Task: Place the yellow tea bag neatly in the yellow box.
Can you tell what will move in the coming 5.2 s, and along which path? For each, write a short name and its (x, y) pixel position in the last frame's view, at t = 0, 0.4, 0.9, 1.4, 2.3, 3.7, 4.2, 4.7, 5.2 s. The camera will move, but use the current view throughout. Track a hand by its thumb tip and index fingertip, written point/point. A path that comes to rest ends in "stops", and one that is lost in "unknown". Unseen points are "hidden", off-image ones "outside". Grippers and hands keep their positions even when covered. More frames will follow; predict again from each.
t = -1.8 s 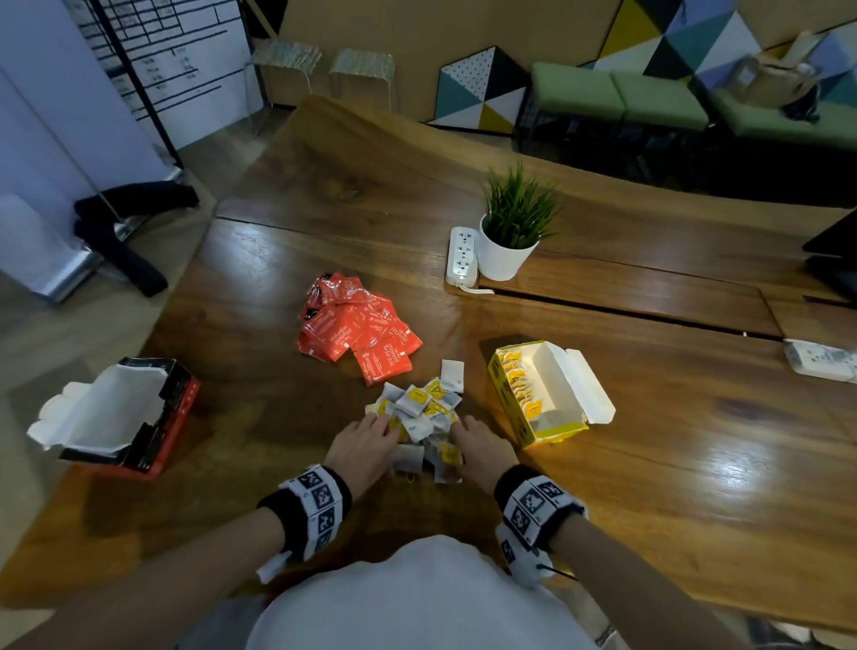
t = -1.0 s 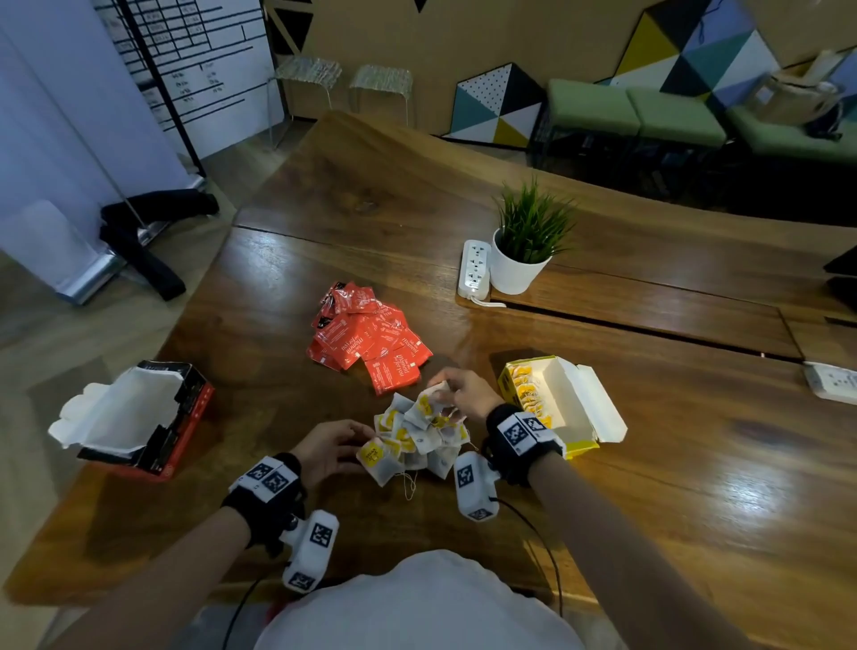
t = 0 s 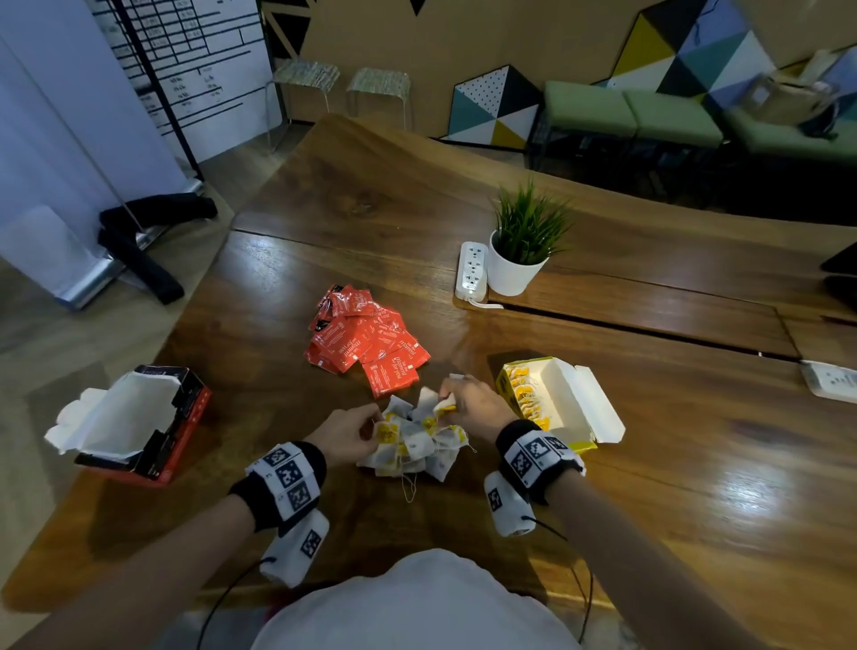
bunch of yellow-tagged tea bags: (387, 434) (396, 435) (389, 414) (433, 415) (444, 418) (436, 429) (437, 426) (439, 422) (444, 417)
left hand: (384, 435)/(384, 429) (377, 450)/(380, 445) (386, 421)/(386, 420) (431, 405)/(448, 394) (432, 411)/(448, 422) (436, 415)/(446, 418) (432, 415)/(441, 416) (437, 425)/(440, 407) (430, 441)/(437, 418)
right hand: (439, 419)/(442, 399) (455, 417)/(458, 410) (463, 419)/(464, 399) (447, 394)/(432, 382) (463, 405)/(469, 391) (445, 411)/(445, 397) (437, 425)/(436, 392) (441, 420)/(448, 415) (447, 409)/(445, 395)

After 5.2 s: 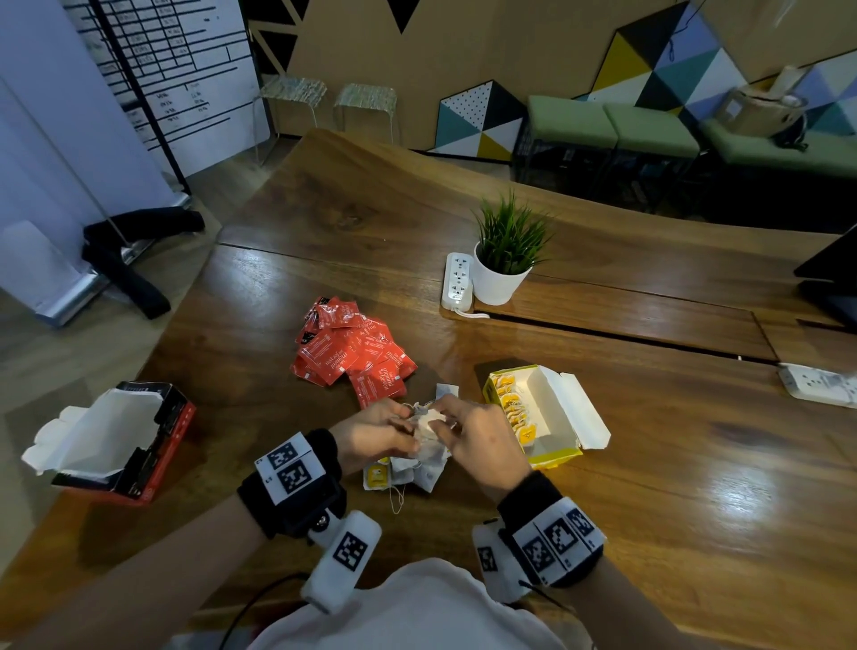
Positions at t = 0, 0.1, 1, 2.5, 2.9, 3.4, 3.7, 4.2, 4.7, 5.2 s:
bunch of yellow-tagged tea bags: (428, 428) (435, 417) (418, 436) (539, 393) (529, 385) stops
bunch of yellow-tagged tea bags: hidden hidden hidden hidden hidden hidden hidden (398, 433) (398, 431) (391, 416)
left hand: (415, 451)/(422, 428) (408, 448)/(412, 430) (406, 447)/(418, 424) (520, 469)/(540, 448) (507, 460)/(533, 457) (504, 452)/(530, 449) (504, 440)/(532, 440) (383, 424)/(377, 413) (396, 451)/(373, 408) (386, 431)/(380, 414)
right hand: (431, 419)/(429, 405) (439, 409)/(439, 394) (434, 430)/(420, 420) (541, 395)/(538, 381) (531, 384)/(527, 374) (549, 392)/(542, 391) (534, 400)/(532, 398) (430, 441)/(426, 418) (416, 442)/(425, 409) (419, 430)/(420, 420)

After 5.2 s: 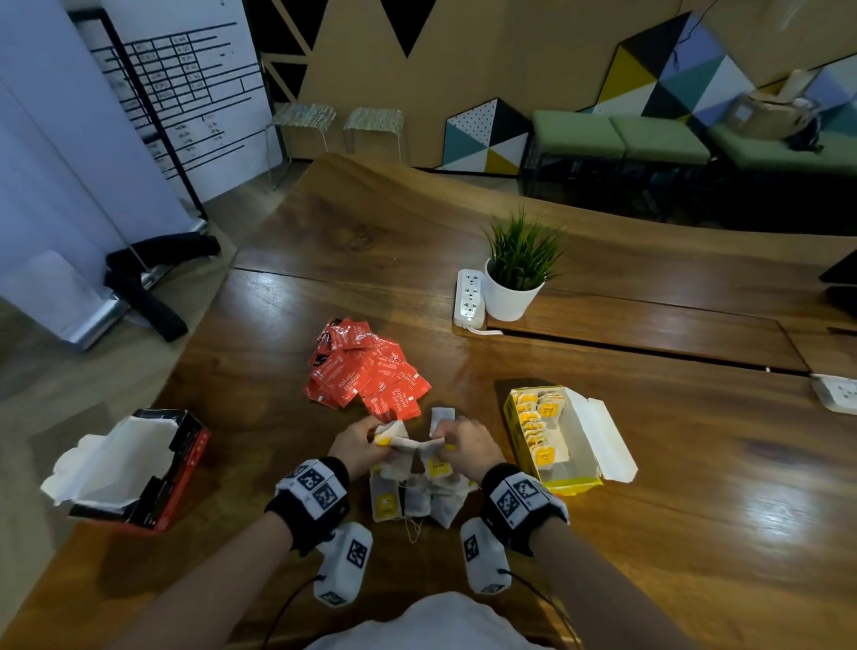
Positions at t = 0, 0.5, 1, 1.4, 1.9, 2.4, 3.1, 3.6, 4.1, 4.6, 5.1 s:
bunch of yellow-tagged tea bags: (406, 438) (423, 416) (440, 406) (447, 407) (464, 404) (473, 413) (459, 419) (454, 426) (422, 419) (433, 440) (447, 446)
left hand: (401, 455)/(394, 436) (420, 427)/(418, 398) (442, 413)/(444, 392) (449, 411)/(451, 388) (459, 405)/(462, 371) (468, 421)/(479, 393) (452, 417)/(457, 415) (460, 433)/(458, 410) (433, 416)/(441, 415) (433, 452)/(441, 437) (452, 448)/(446, 440)
right hand: (434, 452)/(435, 442) (436, 430)/(437, 418) (443, 417)/(455, 406) (461, 403)/(466, 390) (497, 408)/(510, 400) (491, 410)/(492, 405) (498, 413)/(494, 403) (486, 402)/(473, 415) (500, 422)/(508, 391) (470, 447)/(482, 413) (462, 428)/(469, 426)

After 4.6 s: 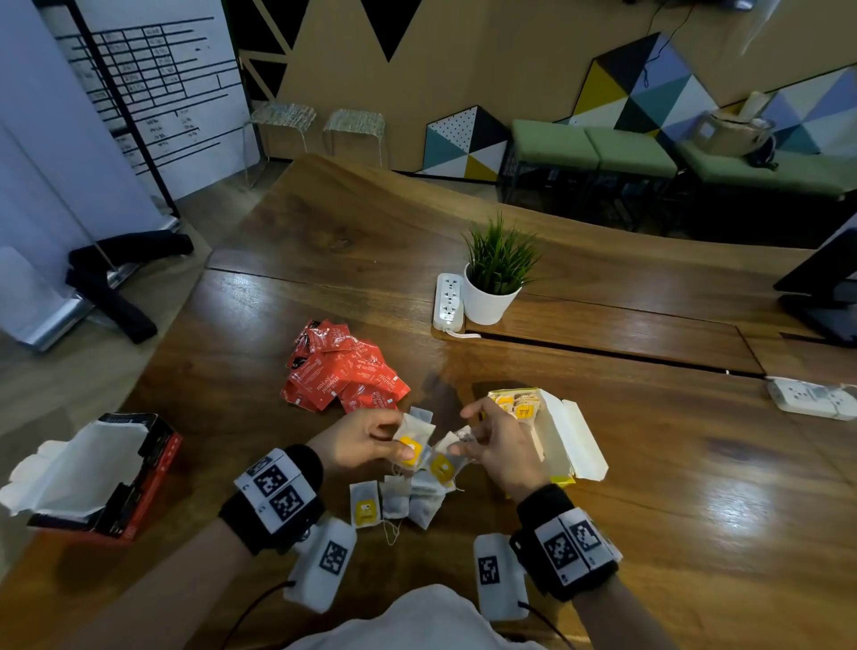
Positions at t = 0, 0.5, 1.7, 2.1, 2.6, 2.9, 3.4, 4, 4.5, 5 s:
bunch of yellow-tagged tea bags: (411, 442) (425, 447) (393, 449) (389, 465) (401, 461) (415, 443) (419, 440) (380, 436) (402, 445) (415, 437)
yellow-tagged tea bag: hidden hidden hidden (440, 435) (431, 393) (430, 416) (432, 428) hidden hidden hidden
yellow-tagged tea bag: hidden hidden hidden hidden hidden hidden hidden (446, 418) (434, 404) (423, 426)
left hand: (411, 454)/(419, 439) (430, 449)/(424, 442) (427, 453)/(431, 458) (406, 490)/(427, 480) (404, 413)/(434, 431) (413, 392)/(447, 420) (444, 406)/(459, 422) (414, 401)/(431, 418) (411, 397)/(442, 426) (411, 383)/(450, 416)
right hand: (448, 448)/(460, 415) (440, 430)/(446, 428) (424, 417)/(395, 452) (450, 411)/(433, 411) (453, 391)/(443, 385) (440, 423)/(435, 403) (435, 417)/(420, 435) (464, 428)/(446, 404) (439, 402)/(448, 399) (419, 440)/(416, 411)

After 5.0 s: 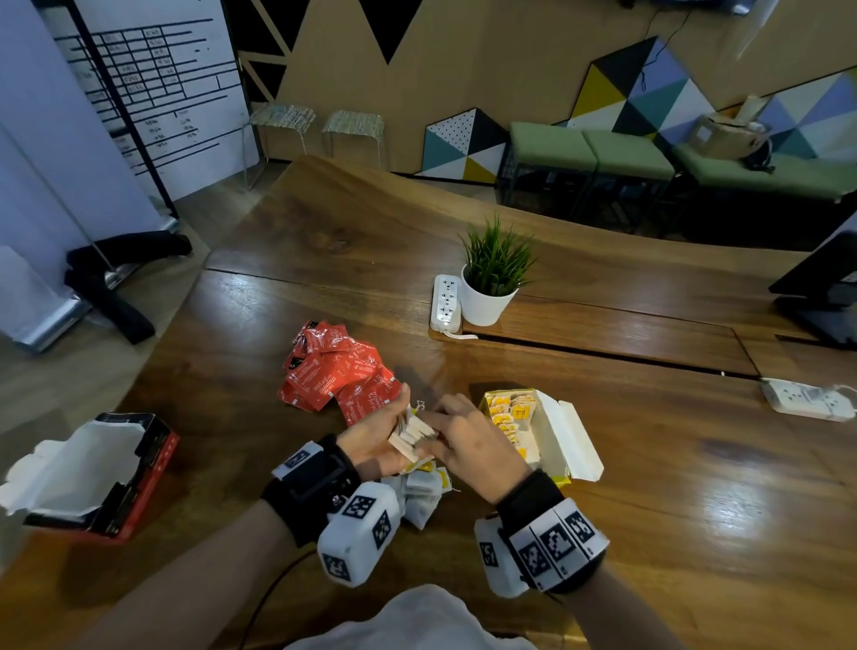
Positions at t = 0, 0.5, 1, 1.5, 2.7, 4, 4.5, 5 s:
bunch of yellow-tagged tea bags: (411, 437) (414, 437) (457, 442) (538, 417) (517, 416) (521, 426) stops
yellow-tagged tea bag: (361, 501) (361, 501) (361, 501) (361, 501) (361, 501) (361, 501) (356, 496) (363, 460)
yellow-tagged tea bag: hidden hidden hidden hidden hidden (407, 463) (416, 461) (419, 443)
left hand: (407, 384)/(446, 416) (433, 392)/(447, 415) (465, 464)/(448, 397) (504, 485)/(520, 462) (493, 507)/(513, 486) (361, 501)/(360, 465) (367, 483)/(363, 475) (368, 454)/(374, 455)
right hand: (415, 440)/(412, 411) (422, 416)/(421, 407) (456, 461)/(450, 437) (544, 427)/(539, 397) (536, 464)/(520, 427) (419, 485)/(402, 435) (424, 468)/(420, 450) (414, 433)/(414, 436)

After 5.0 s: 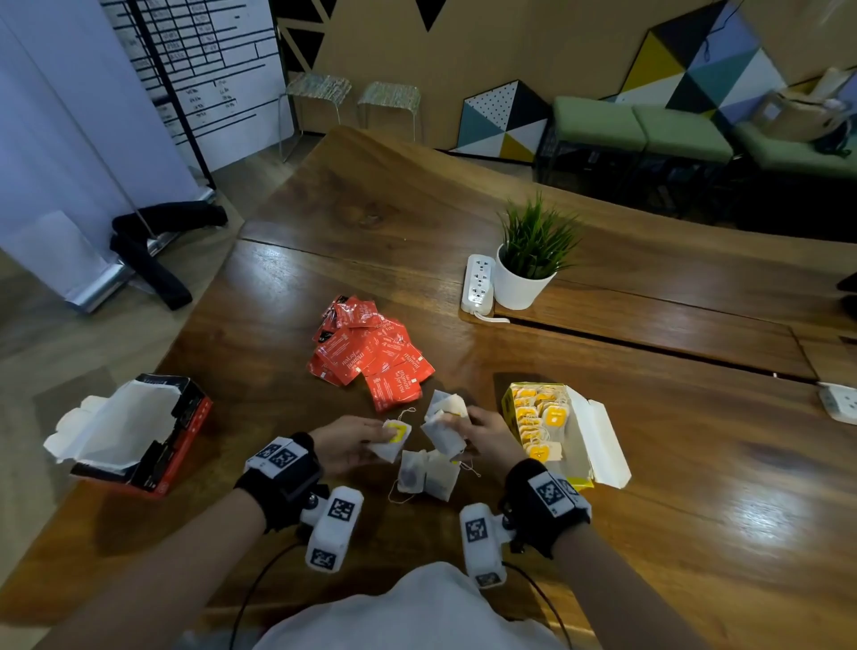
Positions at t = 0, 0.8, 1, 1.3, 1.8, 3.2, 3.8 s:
yellow-tagged tea bag: (391, 438) (402, 434) (404, 423) (404, 421) (380, 422) (369, 422) (366, 426)
yellow-tagged tea bag: (446, 425) (431, 416) (435, 408) (436, 407) (411, 405) (412, 389) (401, 410)
left hand: (394, 432)/(400, 433) (420, 409)/(439, 414) (426, 414)/(437, 409) (431, 419)/(436, 403) (405, 420)/(415, 407) (370, 426)/(373, 418) (364, 418)/(375, 423)
right hand: (442, 414)/(441, 418) (427, 412)/(429, 401) (429, 406)/(443, 396) (434, 418)/(436, 401) (414, 417)/(421, 398) (415, 389)/(415, 381) (393, 411)/(387, 401)

